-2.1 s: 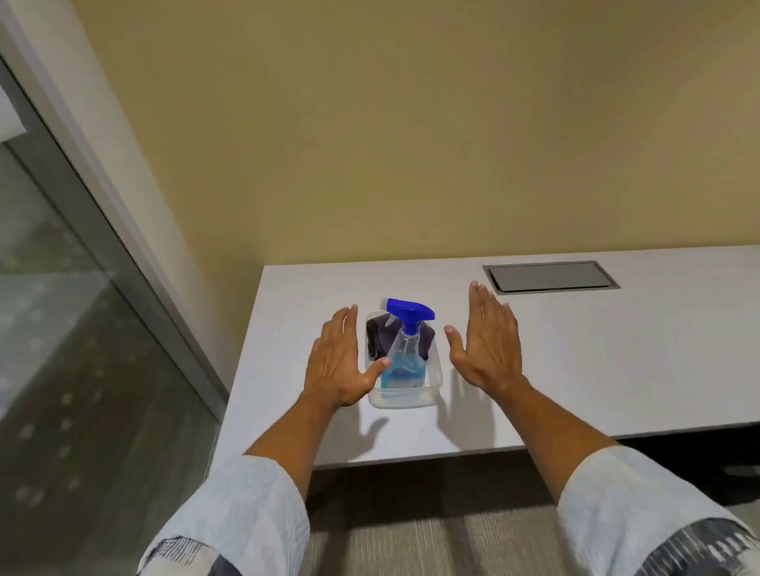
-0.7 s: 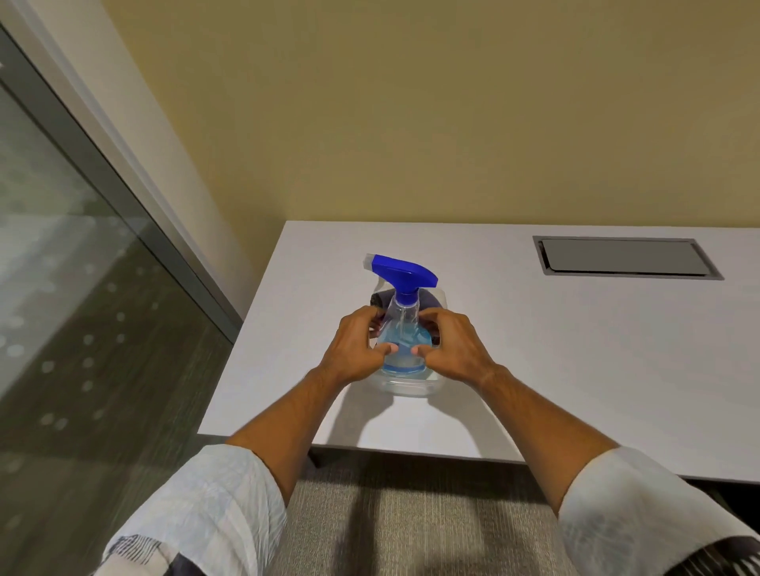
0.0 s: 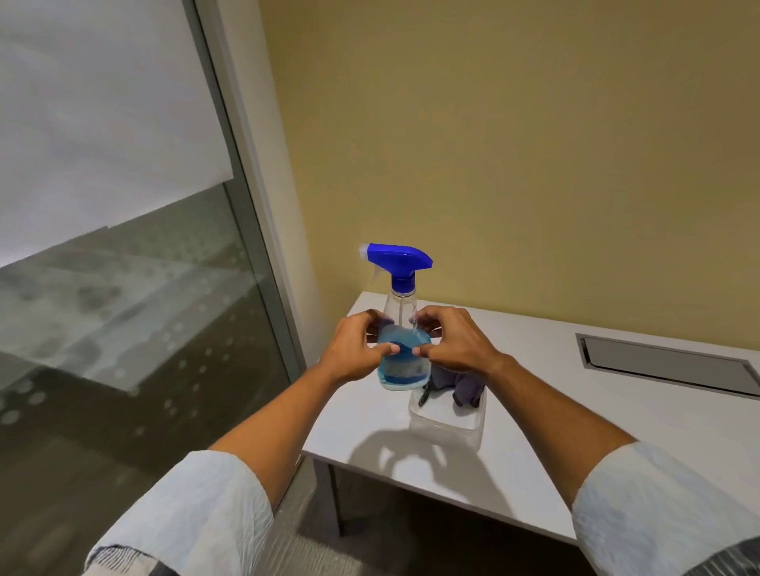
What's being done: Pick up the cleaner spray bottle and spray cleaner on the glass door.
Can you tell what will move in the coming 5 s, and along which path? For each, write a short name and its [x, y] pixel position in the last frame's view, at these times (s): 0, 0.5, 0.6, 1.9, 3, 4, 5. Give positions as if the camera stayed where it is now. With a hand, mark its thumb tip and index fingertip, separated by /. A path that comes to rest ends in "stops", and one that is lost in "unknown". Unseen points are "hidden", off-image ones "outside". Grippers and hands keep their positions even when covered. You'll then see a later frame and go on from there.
blue cleaner spray bottle: [403, 329] [269, 369] [231, 391] hidden hidden hidden hidden
left hand: [394, 347]/[387, 325] [270, 389]/[265, 364] [231, 413]/[225, 386] unknown
right hand: [413, 353]/[412, 322] [285, 377]/[292, 338] [239, 396]/[250, 350] unknown

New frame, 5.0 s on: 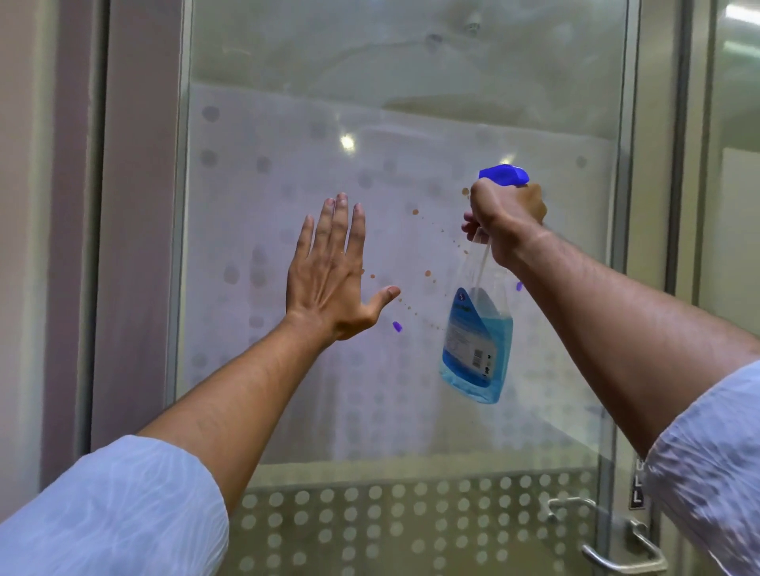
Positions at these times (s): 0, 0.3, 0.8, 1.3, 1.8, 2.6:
blue cleaner spray bottle: [483, 299] [519, 327] [585, 409] [726, 502] outside outside
left hand: [398, 283]/[355, 204] [450, 318]/[416, 253] [551, 407]/[533, 365] [703, 505]/[689, 468] outside outside
right hand: [485, 203]/[478, 203] [516, 231]/[508, 229] [572, 315]/[559, 309] [710, 411]/[687, 394] outside outside

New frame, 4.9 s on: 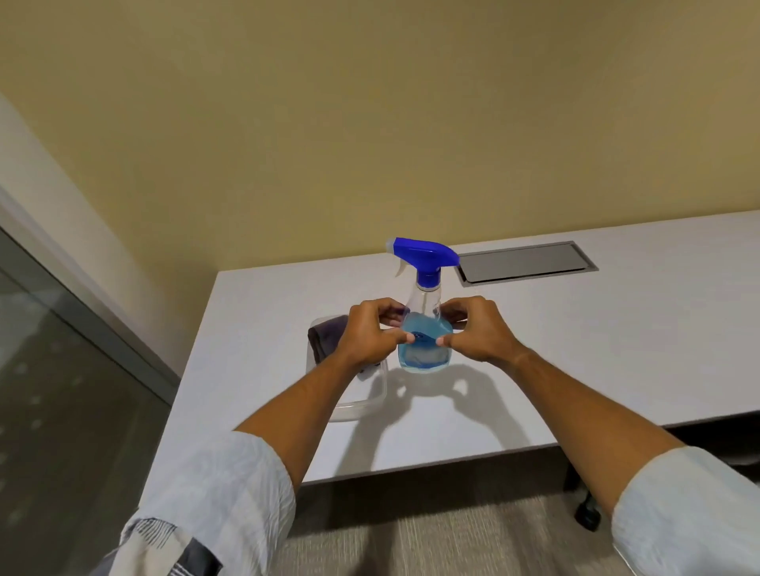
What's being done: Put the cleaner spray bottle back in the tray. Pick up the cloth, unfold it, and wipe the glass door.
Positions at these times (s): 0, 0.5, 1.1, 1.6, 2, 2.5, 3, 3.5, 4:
blue cleaner spray bottle: [425, 317] [420, 339] [420, 345] [419, 340] stops
purple cloth with black trim: [331, 337] [331, 337] [331, 337] [331, 337] [331, 337] [331, 337] [350, 338] [353, 339] [340, 329]
left hand: [414, 335]/[407, 312] [406, 354]/[403, 336] [410, 356]/[402, 340] [417, 365]/[393, 330] [399, 385]/[364, 333] [347, 372]/[314, 327] [324, 337]/[318, 327] [323, 331]/[318, 326] [311, 323]/[309, 321]
right hand: [435, 343]/[436, 313] [429, 359]/[429, 334] [429, 365]/[429, 340] [423, 353]/[433, 334] [395, 391]/[405, 347] [353, 366]/[370, 328] [356, 335]/[371, 325] [360, 332]/[375, 325] [352, 315]/[362, 312]

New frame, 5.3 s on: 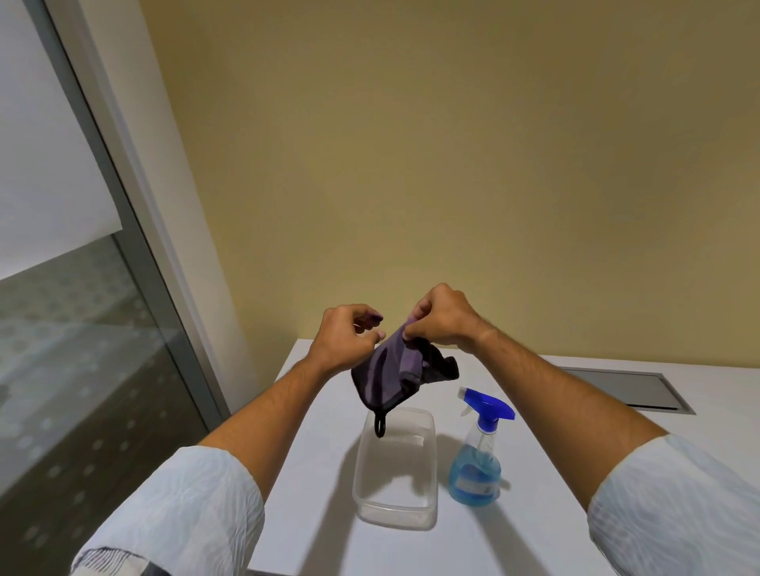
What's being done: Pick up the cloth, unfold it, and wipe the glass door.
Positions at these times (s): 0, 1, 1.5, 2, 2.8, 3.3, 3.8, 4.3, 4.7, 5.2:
purple cloth with black trim: [395, 372] [400, 380] [407, 383] [425, 397] [384, 394] [270, 434] outside outside hidden hidden
left hand: [382, 333]/[383, 320] [396, 342]/[390, 338] [395, 345]/[386, 340] [367, 360]/[364, 324] [307, 365]/[302, 354] [168, 393]/[159, 374] outside unknown
right hand: [406, 335]/[408, 330] [446, 323]/[427, 321] [418, 333]/[415, 324] [423, 334]/[414, 327] [405, 343]/[396, 332] [311, 346]/[304, 331] [72, 416]/[74, 388] outside unknown

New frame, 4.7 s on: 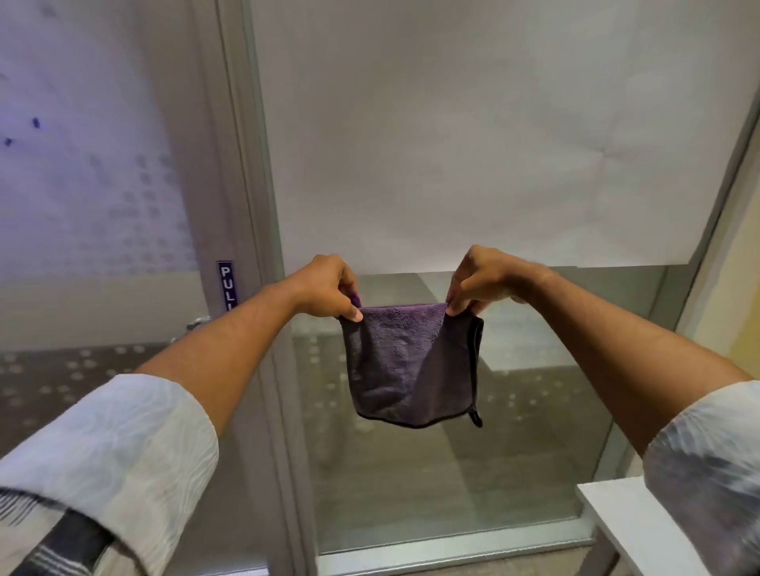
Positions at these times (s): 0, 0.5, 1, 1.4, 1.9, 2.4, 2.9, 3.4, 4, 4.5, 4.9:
purple cloth with black trim: [412, 365] [166, 382] outside outside outside outside outside outside outside outside outside
left hand: [356, 319]/[357, 310] [59, 332]/[58, 323] outside outside outside outside outside outside outside stops
right hand: [455, 313]/[451, 306] [204, 305]/[204, 298] outside outside outside outside outside outside outside outside outside

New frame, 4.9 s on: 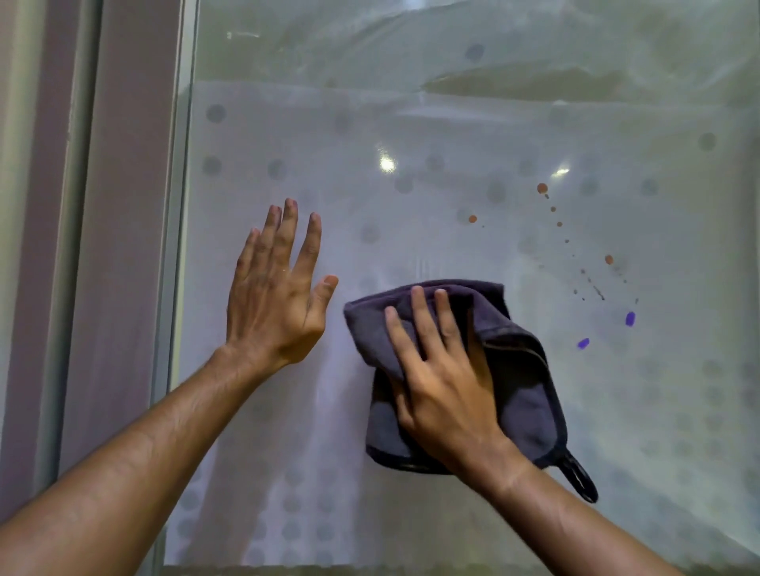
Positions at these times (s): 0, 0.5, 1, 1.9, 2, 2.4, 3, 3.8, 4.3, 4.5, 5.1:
purple cloth with black trim: [457, 376] [499, 359] [498, 395] [623, 372] [614, 352] [621, 391] [579, 241] [581, 266] [474, 276] [532, 231] [448, 264]
left hand: [329, 275]/[309, 209] [329, 278]/[309, 212] [331, 276]/[309, 212] [356, 281]/[329, 212] [355, 281]/[328, 212] [356, 282]/[329, 211] [357, 281]/[329, 213] [352, 283]/[323, 213] [342, 285]/[315, 216] [331, 283]/[302, 212] [316, 292]/[288, 222]
right hand: [409, 368]/[408, 301] [424, 331]/[452, 269] [419, 378]/[414, 322] [565, 319]/[589, 275] [555, 290]/[580, 251] [569, 346]/[585, 292] [515, 185]/[536, 146] [528, 199]/[547, 161] [403, 253]/[395, 207] [474, 185]/[486, 136] [376, 238]/[365, 198]

